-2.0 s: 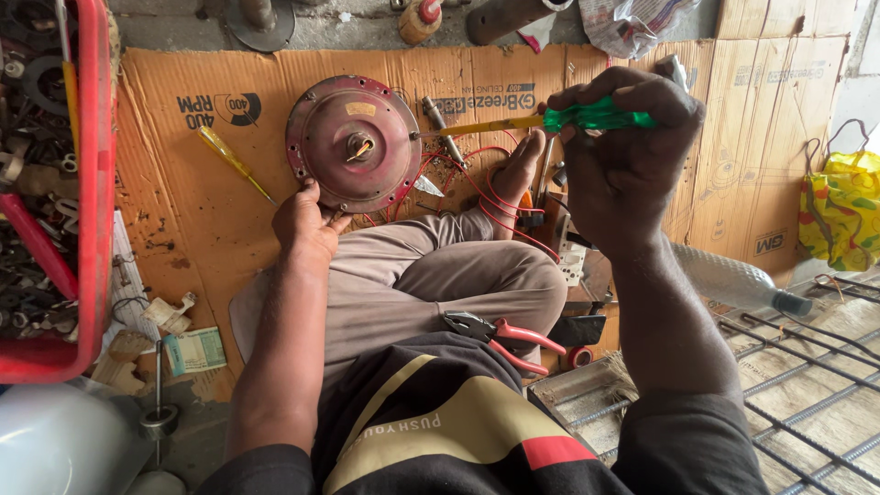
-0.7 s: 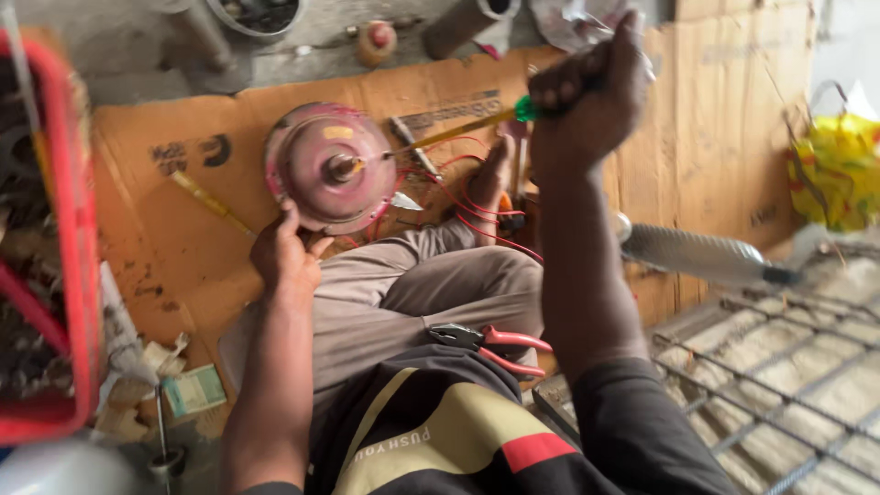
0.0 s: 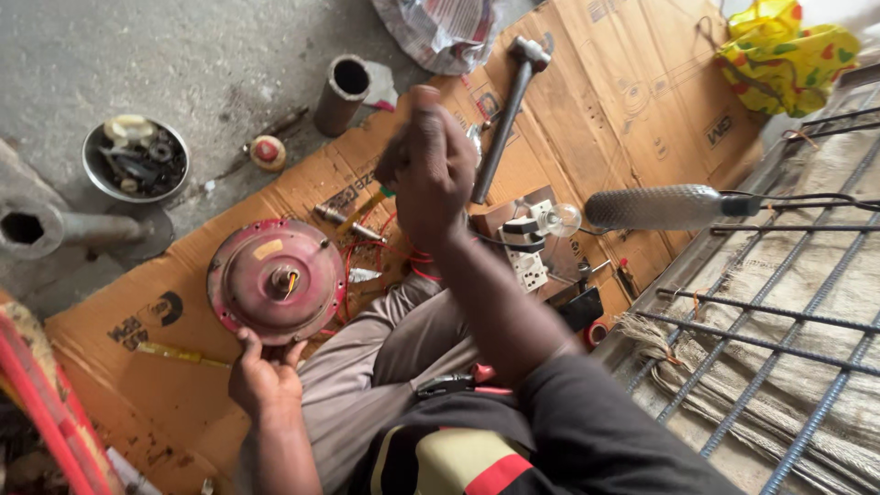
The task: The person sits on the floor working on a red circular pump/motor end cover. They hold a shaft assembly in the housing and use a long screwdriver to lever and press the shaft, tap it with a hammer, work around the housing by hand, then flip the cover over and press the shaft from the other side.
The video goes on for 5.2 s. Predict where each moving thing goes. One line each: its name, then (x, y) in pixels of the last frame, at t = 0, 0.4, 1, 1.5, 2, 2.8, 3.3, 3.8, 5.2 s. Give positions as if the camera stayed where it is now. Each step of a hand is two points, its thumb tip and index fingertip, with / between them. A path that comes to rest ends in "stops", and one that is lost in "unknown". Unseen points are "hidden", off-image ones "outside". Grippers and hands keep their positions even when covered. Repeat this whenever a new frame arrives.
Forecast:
red round fan motor housing with shaft: (276, 281) (274, 267) (275, 264) (273, 265) (277, 264) (280, 264) (278, 267) (258, 271) (266, 262)
long screwdriver with green handle and yellow shaft: (371, 203) (369, 191) (401, 178) (410, 183) (413, 179) (388, 187) (363, 209) (367, 214) (357, 190)
left hand: (239, 323)/(252, 316) (232, 305)/(255, 295) (233, 307)/(254, 299) (264, 303)/(262, 304) (275, 302)/(267, 308) (238, 311)/(263, 308) (237, 312)/(254, 314) (224, 316)/(232, 308) (290, 304)/(272, 319)
right hand: (423, 103)/(405, 142) (417, 108)/(403, 115) (493, 93)/(469, 111) (504, 104)/(477, 124) (512, 98)/(485, 116) (467, 87)/(455, 106) (365, 179)/(409, 176) (369, 197)/(365, 187) (353, 205)/(350, 173)

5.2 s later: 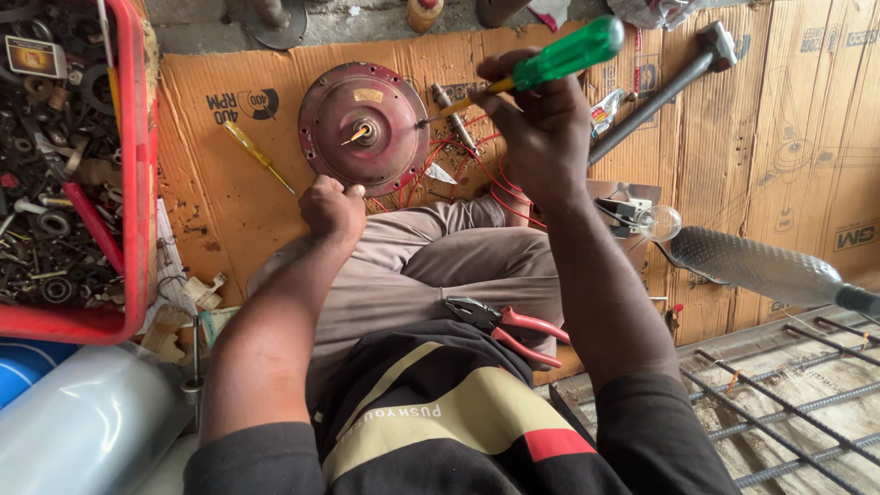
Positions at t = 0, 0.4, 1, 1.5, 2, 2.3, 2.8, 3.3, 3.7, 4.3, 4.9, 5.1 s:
red round fan motor housing with shaft: (363, 129) (363, 129) (365, 130) (365, 132) (365, 133) (365, 133) (367, 132) (374, 136) (379, 147) stops
long screwdriver with green handle and yellow shaft: (506, 85) (505, 84) (693, 52) (528, 189) (491, 122) stops
left hand: (363, 179)/(342, 182) (358, 180)/(342, 179) (354, 178)/(351, 187) (366, 183)/(349, 190) (364, 184)/(352, 188) (368, 190)/(359, 192) (355, 180)/(345, 183) (363, 177)/(363, 183) (374, 187)/(374, 193) (378, 192)/(375, 196) (379, 195)/(373, 201) (370, 199)/(367, 204)
right hand: (488, 103)/(505, 68) (486, 105)/(507, 71) (687, 28)/outside (507, 148)/(515, 106) (415, 104)/(420, 97) (418, 116)/(417, 111) (424, 123)/(430, 127) (347, 62)/(350, 70) (321, 67)/(329, 66) (324, 71)/(344, 77) (329, 86)/(348, 81) (329, 88)/(347, 82)

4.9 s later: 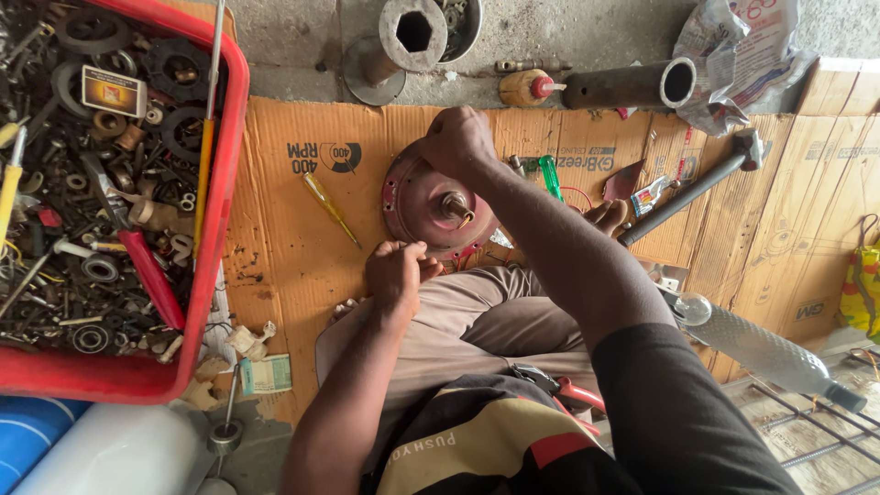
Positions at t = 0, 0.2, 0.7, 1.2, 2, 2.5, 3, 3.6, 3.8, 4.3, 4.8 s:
red round fan motor housing with shaft: (440, 203) (438, 202) (437, 205) (440, 196) (436, 184) (436, 185) (429, 222) (426, 208) (430, 196) (464, 207) (441, 193)
left hand: (421, 240)/(414, 244) (414, 245)/(409, 248) (410, 242)/(407, 243) (323, 226)/(346, 214) (240, 225)/(227, 227) (407, 179)/(406, 182) (412, 218)/(382, 217) (414, 200)/(353, 172) (403, 184)/(361, 166) (411, 230)/(382, 179) (414, 197)/(398, 189)
right hand: (403, 140)/(421, 135) (401, 141)/(420, 137) (389, 143)/(409, 130) (353, 256)/(347, 243) (439, 201)/(436, 170) (446, 177)/(447, 155) (466, 159)/(450, 145) (478, 155)/(477, 132) (514, 194)/(487, 164) (548, 236)/(522, 161) (523, 170)/(469, 158)

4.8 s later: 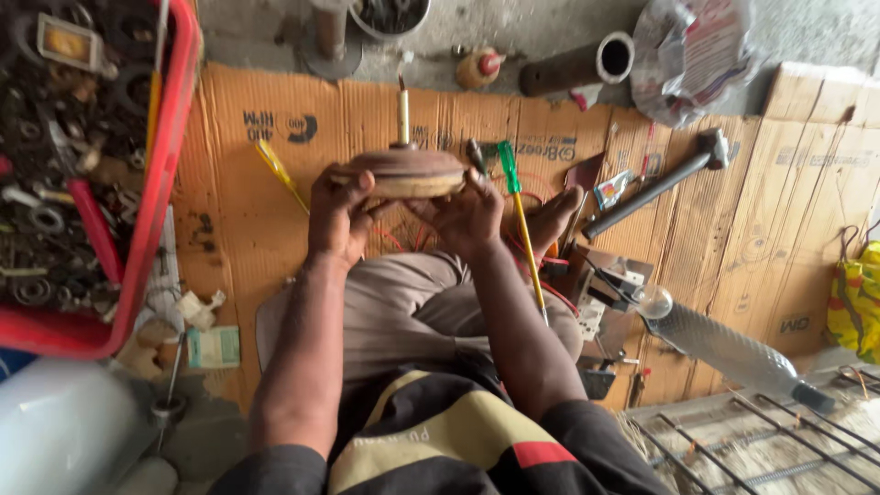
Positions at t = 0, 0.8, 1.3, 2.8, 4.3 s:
red round fan motor housing with shaft: (400, 175) (399, 166) (387, 177) (415, 187) (385, 184)
left hand: (367, 171)/(356, 166) (337, 161)/(347, 167) (368, 171)/(329, 154) (375, 166)/(358, 156) (415, 197)/(324, 138)
right hand: (477, 151)/(429, 142) (470, 133)/(413, 129) (471, 142)/(416, 144) (467, 161)/(447, 155) (451, 127)/(437, 133)

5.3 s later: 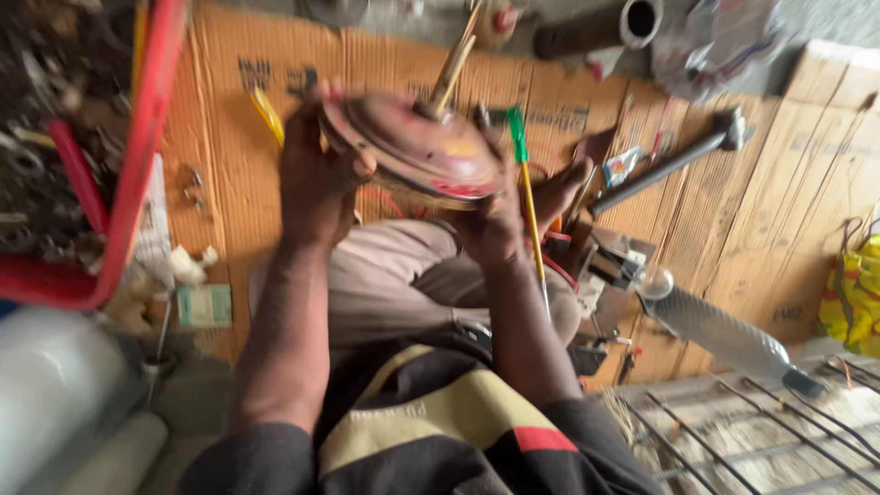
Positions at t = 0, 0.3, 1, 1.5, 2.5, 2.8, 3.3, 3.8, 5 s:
red round fan motor housing with shaft: (411, 148) (404, 139) (402, 148) (403, 132) (395, 144) (398, 142) (396, 126) (388, 116) (387, 111)
long screwdriver with green handle and yellow shaft: (531, 209) (531, 209) (531, 209) (531, 209) (531, 209) (533, 218) (746, 166) (720, 164) (704, 172)
left hand: (368, 153)/(331, 85) (369, 118)/(360, 111) (383, 162)/(334, 122) (352, 111)/(343, 123) (381, 145)/(341, 110) (388, 142)/(350, 103) (434, 147)/(444, 113) (427, 133)/(438, 95) (452, 117)/(454, 91)
right hand: (494, 201)/(468, 123) (476, 126)/(435, 123) (502, 130)/(439, 115) (484, 101)/(434, 97) (476, 120)/(461, 138) (508, 135)/(533, 121) (806, 149)/(812, 125) (788, 170)/outside (736, 185)/(876, 199)

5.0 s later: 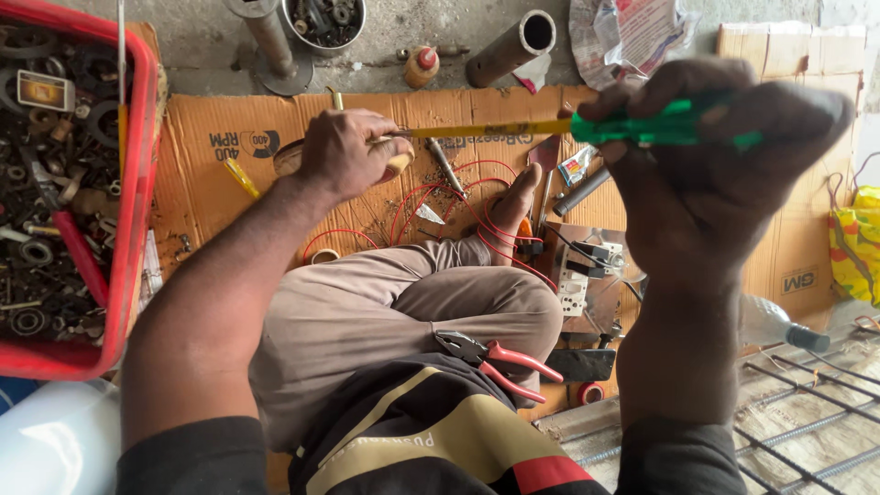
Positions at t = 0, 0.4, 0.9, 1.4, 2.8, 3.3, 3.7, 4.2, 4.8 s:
red round fan motor housing with shaft: (344, 155) (348, 161) (348, 164) (346, 170) (335, 202) (327, 188) (321, 186) (331, 187) (330, 189)
long screwdriver with green handle and yellow shaft: (557, 128) (562, 96) (578, 108) (588, 107) (484, 203) stops
left hand: (403, 149)/(400, 128) (402, 147)/(411, 136) (399, 146)/(409, 136) (403, 179)/(401, 155) (340, 186)/(315, 131) (344, 168)/(301, 112) (336, 172)/(296, 116) (348, 175)/(316, 116) (345, 175)/(308, 118)
right hand: (618, 142)/(721, 122) (622, 116)/(726, 60) (673, 11)/outside outside/(701, 18) (371, 133)/(369, 123) (402, 151)/(395, 150) (397, 159)/(389, 159) (399, 167)/(399, 161) (397, 168)/(390, 163)

